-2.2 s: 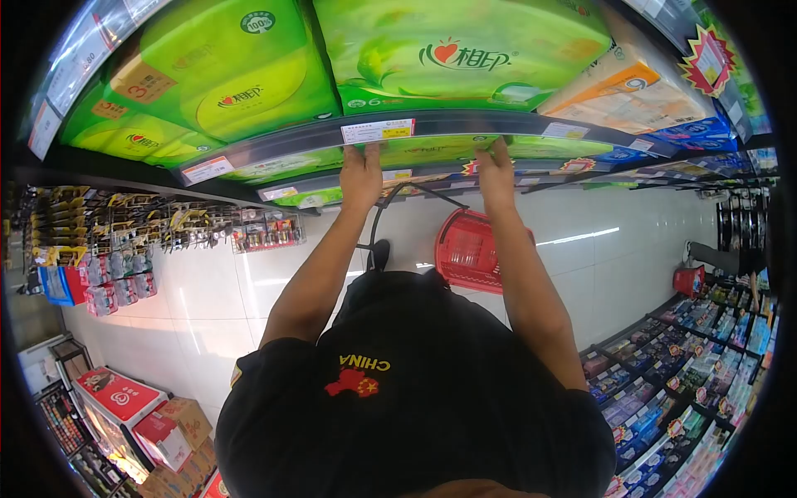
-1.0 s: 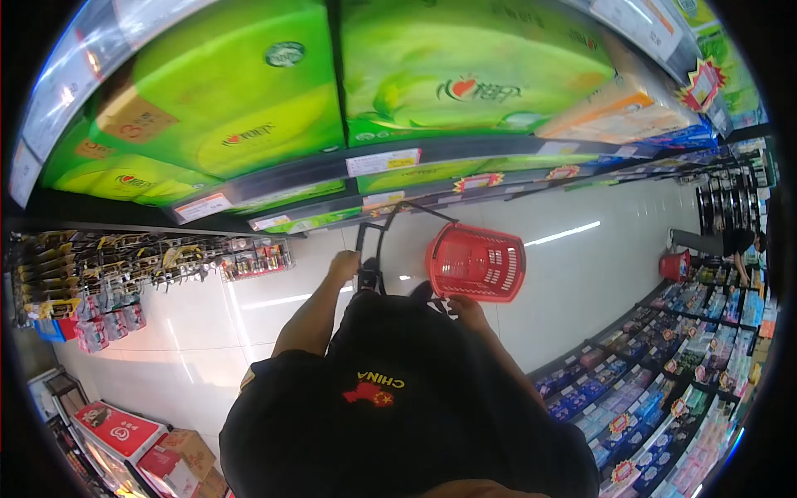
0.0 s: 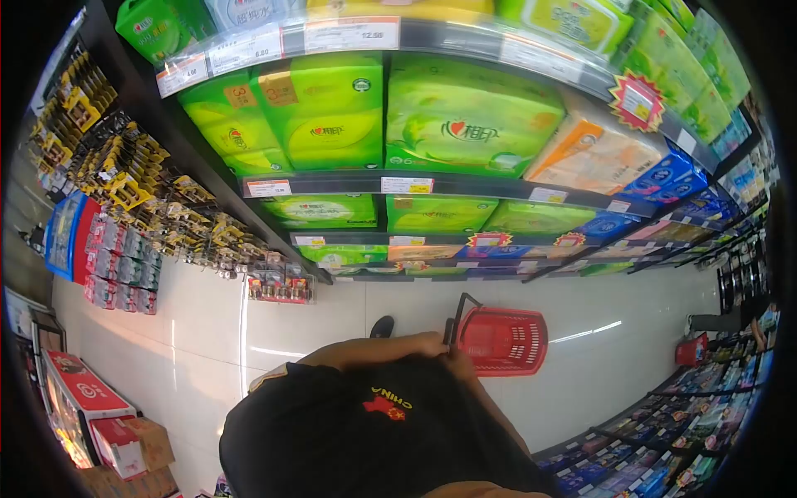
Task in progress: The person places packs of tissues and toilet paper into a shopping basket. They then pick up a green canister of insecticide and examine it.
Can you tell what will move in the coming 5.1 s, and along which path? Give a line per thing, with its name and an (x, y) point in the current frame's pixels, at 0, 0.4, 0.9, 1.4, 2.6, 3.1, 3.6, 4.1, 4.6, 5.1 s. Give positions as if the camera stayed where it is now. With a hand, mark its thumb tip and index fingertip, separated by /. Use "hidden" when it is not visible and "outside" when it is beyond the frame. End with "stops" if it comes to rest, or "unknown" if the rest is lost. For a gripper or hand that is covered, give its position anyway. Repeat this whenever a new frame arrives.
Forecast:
red wheeled shopping basket: (501, 341) (513, 355) (509, 355) (507, 351) (526, 349) stops
small green tissue three-pack: (324, 118) (324, 118) (324, 118) (324, 118) (331, 119) (335, 117) (343, 148) (343, 166) (361, 209) (458, 309)
left hand: (449, 349)/(437, 355) (372, 350)/(366, 348) (372, 297)/(370, 296) (336, 319)/(330, 326) (235, 166)/(230, 140) (238, 155)/(229, 124) (264, 187)/(253, 152) (257, 202)/(268, 178) (265, 194)/(297, 219) (341, 254)/(354, 254)
right hand: (437, 354)/(444, 348) (425, 386)/(426, 383) (453, 386)/(451, 393) (437, 376)/(441, 380) (324, 88)/(356, 50) (326, 119)/(345, 76) (311, 133)/(323, 75) (290, 147)/(310, 154) (377, 266)/(407, 249) (494, 320)/(487, 322)

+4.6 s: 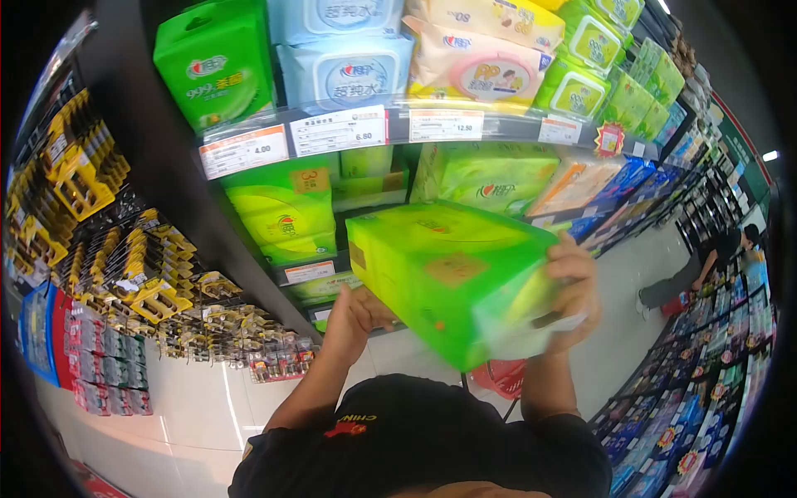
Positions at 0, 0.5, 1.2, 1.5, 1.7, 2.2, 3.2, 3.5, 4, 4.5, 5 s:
small green tissue three-pack: (451, 276) (501, 334) (527, 395) (547, 373) (557, 357) (526, 368) (516, 381) stops
left hand: (343, 281)/(387, 298) (418, 318)/(423, 316) (434, 256)/(421, 231) (440, 255)/(426, 233) (442, 254)/(427, 231) (433, 251)/(421, 242) (411, 251)/(397, 234) (421, 254)/(412, 242) (442, 251)/(429, 225) (474, 144)/(440, 128) (454, 148)/(453, 147)
right hand: (577, 306)/(555, 295) (547, 329)/(541, 332) (560, 383)/(556, 390) (576, 367)/(571, 372) (576, 354)/(574, 360) (541, 375)/(541, 375) (502, 388)/(503, 392) (496, 399)/(497, 402) (507, 389)/(510, 380) (496, 390)/(495, 393) (502, 388)/(502, 386)

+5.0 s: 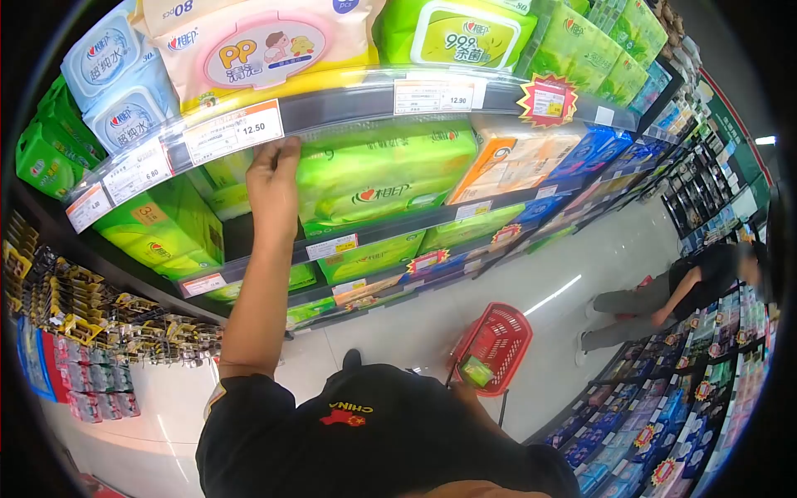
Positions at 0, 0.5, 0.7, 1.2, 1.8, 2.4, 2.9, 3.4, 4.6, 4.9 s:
large green tissue six-pack: (384, 177) (394, 214) (393, 225) (400, 240) (400, 269) (477, 331) (512, 371) (526, 350) (517, 325) (517, 325)
left hand: (293, 144)/(300, 141) (322, 260)/(326, 249) (359, 312)/(357, 305) (382, 354)/(390, 351) (304, 253)/(303, 230) (379, 233)/(383, 216) (410, 212)/(399, 208) (411, 207)/(392, 205) (415, 207)/(394, 200) (409, 212)/(399, 207)
right hand: (446, 388)/(448, 386) (464, 289)/(446, 268) (472, 288)/(445, 266) (453, 300)/(443, 308) (455, 323)/(452, 353) (491, 378)/(482, 393) (505, 386)/(500, 390) (522, 360)/(513, 365) (459, 425)/(461, 433) (456, 437)/(461, 441)

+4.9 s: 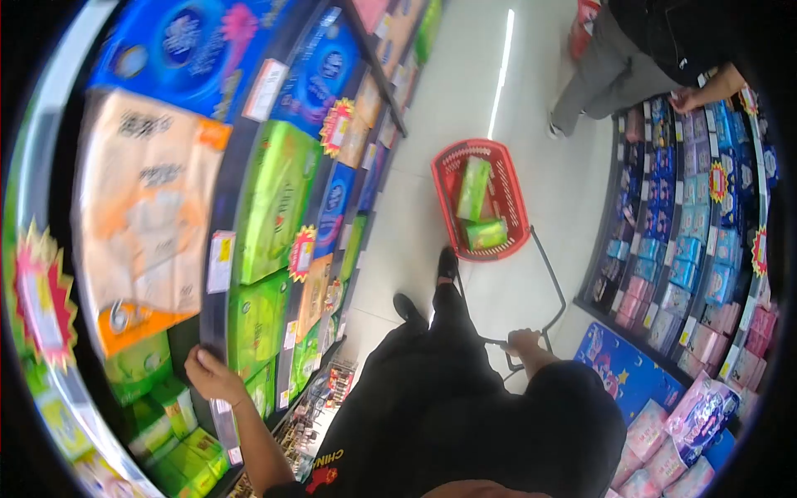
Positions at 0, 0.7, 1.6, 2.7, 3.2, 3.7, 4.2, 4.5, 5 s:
red wheeled shopping basket: (481, 199) (457, 201) (468, 175) (474, 152) (477, 138) stops
orange and cream tissue pack: (149, 218) (149, 218) (143, 222) (139, 223) (200, 222) (219, 247) (216, 265) (224, 263) (314, 254)
left hand: (200, 351)/(196, 348) (214, 379)/(194, 373) (110, 349)/(80, 351) (152, 339)/(92, 353) (184, 332)/(119, 340) (212, 344)/(152, 390) (230, 350)/(168, 390) (243, 349)/(184, 379) (273, 385)/(191, 383)
right hand: (503, 347)/(513, 341) (423, 330)/(442, 321) (449, 306)/(452, 293) (477, 278)/(480, 265) (283, 277)/(274, 230) (277, 257)/(268, 260) (261, 293)/(241, 274) (294, 276)/(286, 307) (459, 255)/(467, 298)

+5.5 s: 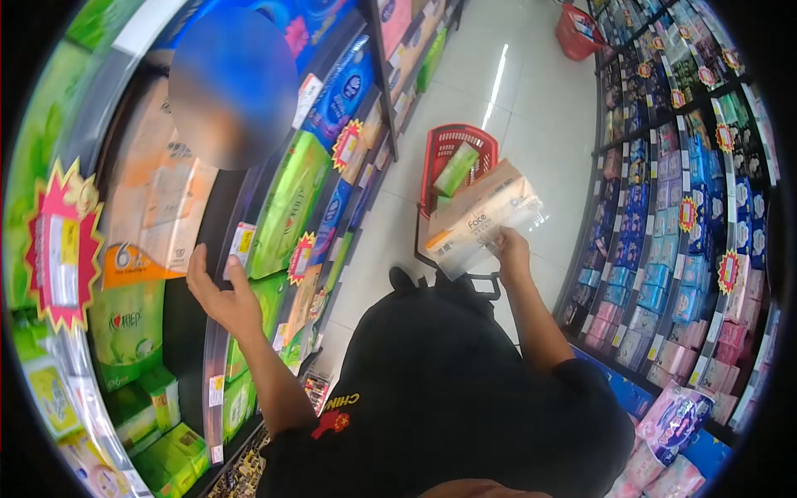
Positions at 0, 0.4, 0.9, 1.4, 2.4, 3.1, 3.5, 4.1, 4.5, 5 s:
red wheeled shopping basket: (458, 172) (458, 172) (458, 172) (458, 172) (468, 145) (467, 153) (434, 146) stops
orange and cream tissue pack: (483, 218) (490, 209) (482, 167) (483, 148) stops
blue Vinda tissue pack: (237, 50) (237, 50) (237, 50) (237, 50) (237, 50) (253, 36) (249, 18) (315, 73) (320, 84) (331, 101)
left hand: (230, 259)/(202, 246) (248, 225)/(223, 224) (250, 215)/(223, 217) (251, 218)/(221, 220) (229, 205)/(195, 204) (221, 26)/(195, 63) (256, 55)/(153, 59) (318, 128)/(322, 102) (359, 165)/(341, 136) (327, 175)/(257, 142)
right hand: (503, 229)/(502, 241) (508, 201)/(507, 209) (494, 152)/(493, 161) (490, 158)/(491, 163) (490, 221)/(491, 222) (494, 211)/(495, 212) (469, 174)/(467, 177) (430, 55)/(403, 69) (433, 65)/(411, 72) (436, 89)/(409, 88)

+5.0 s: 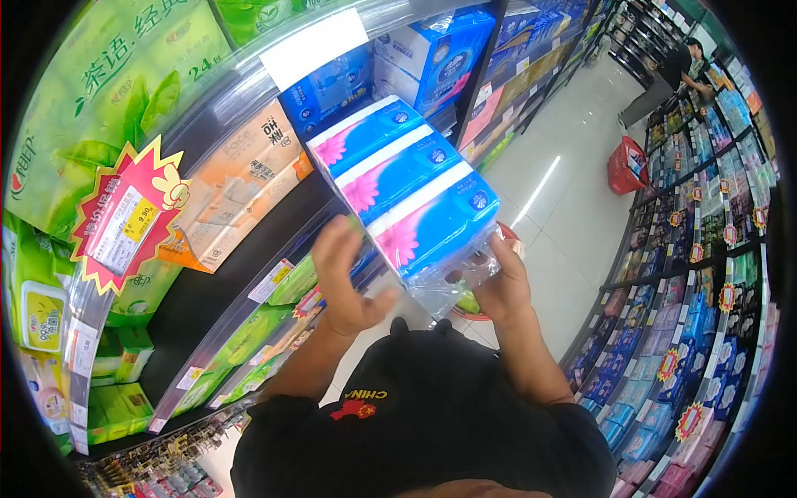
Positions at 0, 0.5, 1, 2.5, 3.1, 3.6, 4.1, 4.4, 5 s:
red wheeled shopping basket: (479, 284) (479, 284) (479, 284) (479, 284) (585, 211) (560, 223) (523, 207) (534, 201) (584, 191)
blue Vinda tissue pack: (406, 193) (405, 222) (503, 268) (489, 232) stops
left hand: (395, 281)/(352, 230) (363, 240)/(374, 225) (438, 263)/(437, 244) (400, 168)/(379, 158) (395, 174)/(380, 156) (446, 279)/(443, 271) (382, 292)/(374, 297) (377, 295)/(370, 303) (431, 256)/(422, 261)
right hand: (499, 237)/(477, 223) (493, 288)/(485, 291) (552, 300)/(543, 297) (487, 301)/(485, 305) (525, 325)/(515, 311) (491, 323)/(488, 308) (461, 310)/(467, 298) (454, 300)/(462, 283) (489, 262)/(491, 248)

